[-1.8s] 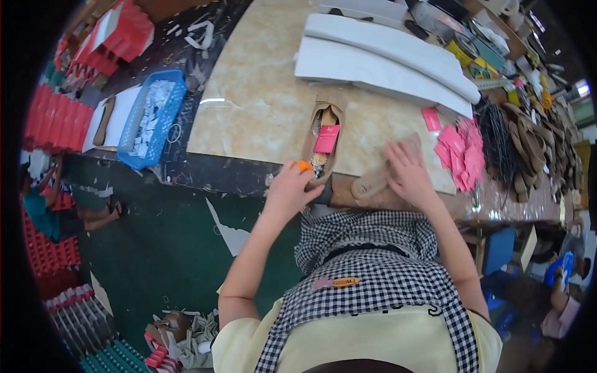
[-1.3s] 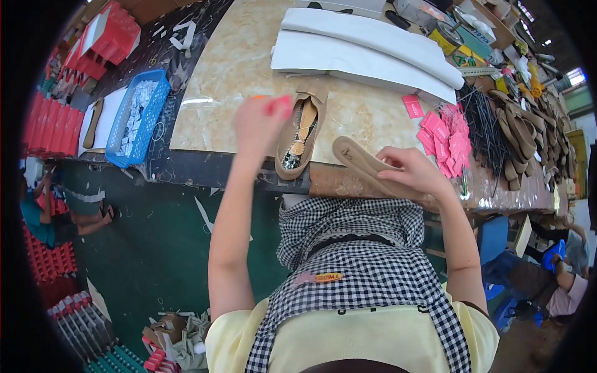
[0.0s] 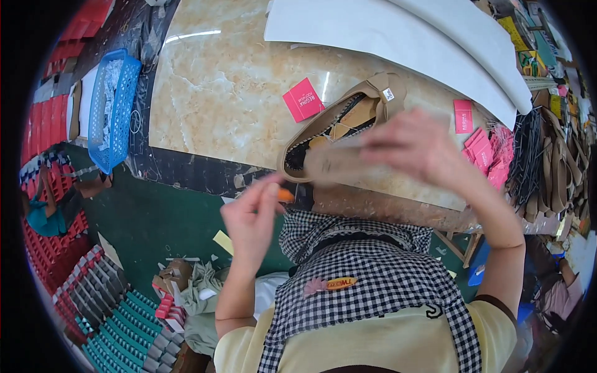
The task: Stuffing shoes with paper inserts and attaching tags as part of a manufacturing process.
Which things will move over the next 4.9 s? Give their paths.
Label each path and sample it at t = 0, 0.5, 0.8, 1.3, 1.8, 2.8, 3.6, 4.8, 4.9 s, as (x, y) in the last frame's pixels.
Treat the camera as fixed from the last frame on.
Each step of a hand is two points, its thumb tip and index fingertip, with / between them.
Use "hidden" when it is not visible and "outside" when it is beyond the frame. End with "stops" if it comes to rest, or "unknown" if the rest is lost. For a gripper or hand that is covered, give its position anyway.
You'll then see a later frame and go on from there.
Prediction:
tan flat shoe with bow: (340, 126) (338, 133) (340, 132) (340, 127) (353, 99) (351, 91) (369, 150) (404, 135) (404, 135)
tan insole: (368, 152) (347, 133) (355, 128) (347, 119) (363, 129) hidden (330, 160) (409, 150) (409, 150)
left hand: (281, 189)/(285, 179) (275, 185)/(277, 168) (309, 185)/(306, 165) (326, 189)/(322, 175) (392, 170)/(381, 134) (391, 164)/(381, 132) (313, 172)/(316, 127) (410, 2)/outside (409, 2)/outside
right hand: (386, 169)/(367, 159) (343, 147)/(330, 145) (343, 146)/(342, 144) (370, 136)/(350, 123) (369, 164)/(359, 133) (310, 109)/(338, 94) (332, 189)/(308, 164) (429, 175)/(445, 156) (435, 174)/(452, 155)

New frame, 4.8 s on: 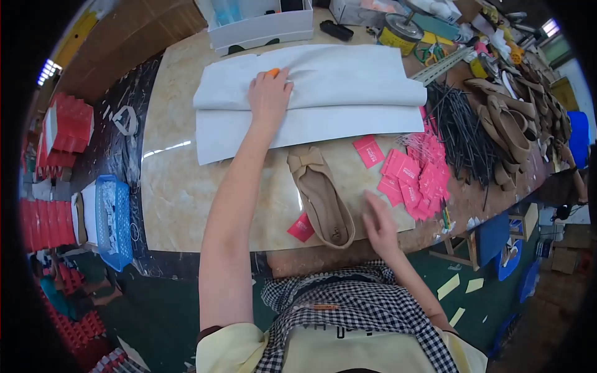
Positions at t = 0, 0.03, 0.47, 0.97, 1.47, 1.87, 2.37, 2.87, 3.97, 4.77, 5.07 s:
tan flat shoe with bow: (321, 198) (321, 198) (321, 198) (321, 198) (321, 198) (321, 198) (313, 192) (318, 199) (302, 174) (270, 189) (266, 187)
tan insole: (326, 207) (326, 207) (326, 207) (326, 207) hidden hidden hidden (325, 220) (308, 195) (279, 205) (272, 202)
pink hang tag: (301, 228) (301, 228) (301, 228) (301, 228) (301, 228) (301, 228) (301, 228) hidden (278, 190) (261, 222) (268, 225)
white stuffing paper sheet: (308, 84) (308, 82) (307, 112) (315, 98) (367, 197) (321, 234) (303, 176) (307, 175) (294, 140) (256, 162) (256, 163)
black plastic support stick: hidden hidden hidden hidden hidden hidden hidden hidden (358, 205) (278, 198) (271, 203)
left hand: (292, 85)/(284, 70) (291, 85)/(285, 72) (287, 128)/(283, 117) (299, 95)/(283, 73) (381, 263)/(381, 255) (305, 195)/(313, 188) (354, 243)/(343, 240) (315, 239)/(311, 209) (280, 194)/(306, 179) (260, 228)/(276, 198) (263, 237)/(285, 202)
right hand: (366, 218)/(369, 196) (369, 214)/(374, 192) (388, 205)/(390, 182) (397, 180)/(396, 162) (393, 174)/(366, 170) (332, 228)/(337, 188) (309, 187)/(306, 169) (315, 175)/(328, 148) (395, 245)/(392, 227) (306, 229)/(300, 215) (291, 229)/(290, 211)

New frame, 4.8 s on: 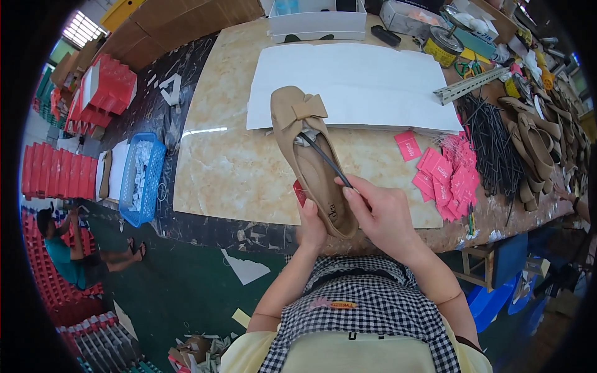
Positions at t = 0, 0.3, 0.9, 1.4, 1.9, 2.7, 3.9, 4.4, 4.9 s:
tan flat shoe with bow: (313, 163) (312, 159) (305, 170) (205, 182) (114, 169) stops
pink hang tag: (299, 193) (306, 196) (282, 195) (171, 213) (89, 188) hidden hidden hidden hidden
white stuffing paper sheet: (305, 136) (305, 136) (282, 146) (162, 177) hidden hidden hidden hidden hidden
black plastic support stick: (326, 160) (318, 166) (294, 187) (180, 198) hidden hidden hidden hidden hidden
tan flat shoe with bow: hidden hidden hidden hidden hidden (546, 180) (523, 146) (536, 154) (308, 198)
tan flat shoe with bow: hidden hidden hidden hidden hidden (555, 171) (531, 139) (551, 150) (366, 191)
left hand: (298, 197)/(316, 175) (300, 205)/(325, 181) (277, 199)/(319, 188) (173, 206)/(185, 192) (101, 215)/(109, 203) outside (401, 189)/(406, 183) (441, 209)/(447, 202) (280, 188)/(287, 188)
right hand: (348, 193)/(344, 181) (333, 193)/(334, 177) (313, 229)/(309, 201) (311, 222)/(302, 200) (303, 231)/(296, 205) (443, 226)/(444, 215) (534, 141)/(541, 138) (556, 140)/(551, 155) (374, 250)/(390, 238)

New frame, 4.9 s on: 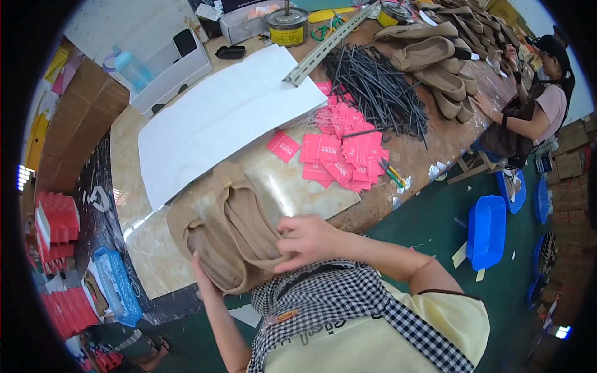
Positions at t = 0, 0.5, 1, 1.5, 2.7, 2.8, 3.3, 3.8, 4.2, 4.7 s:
tan flat shoe with bow: (207, 250) (230, 231) (238, 233) (238, 233) (226, 227) (216, 227) stops
tan flat shoe with bow: (248, 216) (263, 208) stops
tan flat shoe with bow: (438, 80) (438, 80) (442, 77) (436, 59) (285, 185) (286, 181) (223, 183) (223, 183) (264, 183) (272, 182)
white stuffing paper sheet: hidden hidden (225, 120) (225, 120) (225, 120) (225, 120) (216, 117) (290, 228) (296, 194) (278, 169)
black plastic support stick: (365, 132) (383, 124) hidden hidden hidden hidden hidden hidden hidden hidden
left hand: (196, 249)/(208, 242) (219, 235)/(201, 225) (236, 169)/(224, 132) (237, 152)/(226, 119) (238, 253)/(209, 234) (229, 237)/(204, 216) (204, 126)/(195, 115) (272, 221)/(269, 213) (330, 226)/(320, 222) (321, 213)/(309, 211)
right hand: (281, 264)/(291, 245) (381, 122)/(383, 118) (432, 81)/(431, 78) (458, 47)/(452, 48) (310, 165)/(304, 143) (316, 184)/(308, 160) (304, 196)/(300, 158) (280, 227)/(265, 195) (296, 188)/(283, 175) (278, 165)/(273, 139)

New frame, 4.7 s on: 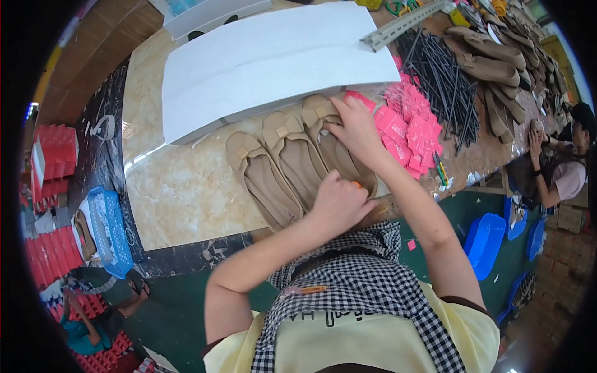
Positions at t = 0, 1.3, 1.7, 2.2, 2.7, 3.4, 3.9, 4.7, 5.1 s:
tan flat shoe with bow: (264, 182) (264, 182) (264, 182) (264, 182) (264, 182) (260, 180) (258, 180) (261, 146) (243, 153)
white stuffing paper sheet: (275, 63) (309, 174) (290, 146) stops
white stuffing paper sheet: hidden (260, 67) (260, 67) (265, 63) (342, 223) (246, 176) (243, 164) (250, 118) (236, 129)
black plastic support stick: hidden hidden hidden hidden hidden hidden hidden (314, 143) (262, 160)
left hand: (370, 192)/(356, 186) (345, 213)/(333, 212) (347, 211)/(333, 212) (271, 67)/(257, 46) (324, 197)/(323, 174) (315, 221)/(305, 220) (261, 213)/(240, 192) (227, 177)/(253, 152) (217, 190)/(243, 157)
right hand: (332, 129)/(335, 99) (315, 167)/(307, 155) (290, 148)/(284, 120) (341, 173)/(333, 149) (327, 162)/(305, 148) (258, 183)/(245, 167) (255, 153)/(263, 130) (351, 173)/(346, 147) (304, 188)/(296, 174)

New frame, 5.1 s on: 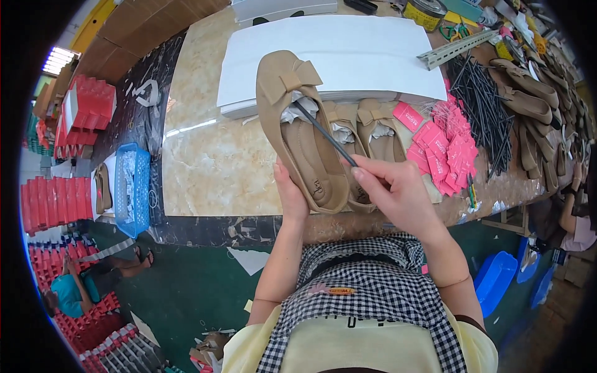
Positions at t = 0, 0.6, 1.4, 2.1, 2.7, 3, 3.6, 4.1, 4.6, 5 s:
tan flat shoe with bow: (300, 133) (281, 162) (242, 177) stops
tan flat shoe with bow: (349, 154) (349, 154) (327, 148) (311, 142) (306, 146) (308, 140) (277, 171) stops
tan flat shoe with bow: (382, 142) (382, 142) (382, 142) (382, 142) (382, 142) (382, 142) (389, 153) (327, 139) (326, 151) (330, 149)
white stuffing paper sheet: (382, 131) (382, 131) (382, 131) (382, 131) (382, 131) (382, 131) (385, 130) (321, 112) (320, 117) hidden
white stuffing paper sheet: (342, 134) (342, 134) (318, 122) (304, 115) (300, 121) (304, 127) hidden hidden (284, 143) (284, 143)
white stuffing paper sheet: (298, 109) (270, 130) (253, 142) (237, 154) stops
black plastic support stick: (328, 136) (283, 172) (239, 186) stops
black plastic support stick: hidden hidden (482, 116) (415, 145) (328, 141) (313, 150) (273, 180) stops
black plastic support stick: hidden hidden hidden hidden hidden hidden (488, 161) (362, 150) (341, 140) (346, 154)
left hand: (266, 163)/(296, 140) (263, 168)/(289, 167) (294, 156)/(319, 154) (278, 156)/(306, 142) (283, 171)/(308, 151) (298, 175)/(324, 164) (364, 161)/(348, 133) (306, 149)/(322, 142) (304, 163)/(333, 151) (341, 169)/(341, 159)
right hand: (357, 175)/(351, 161) (422, 152)/(420, 135) (480, 141)/(485, 130) (399, 156)/(398, 147) (348, 167)/(347, 150) (329, 183)/(332, 161) (500, 161)/(495, 170) (384, 190)/(380, 170) (353, 163)/(351, 147) (356, 181)/(356, 164)

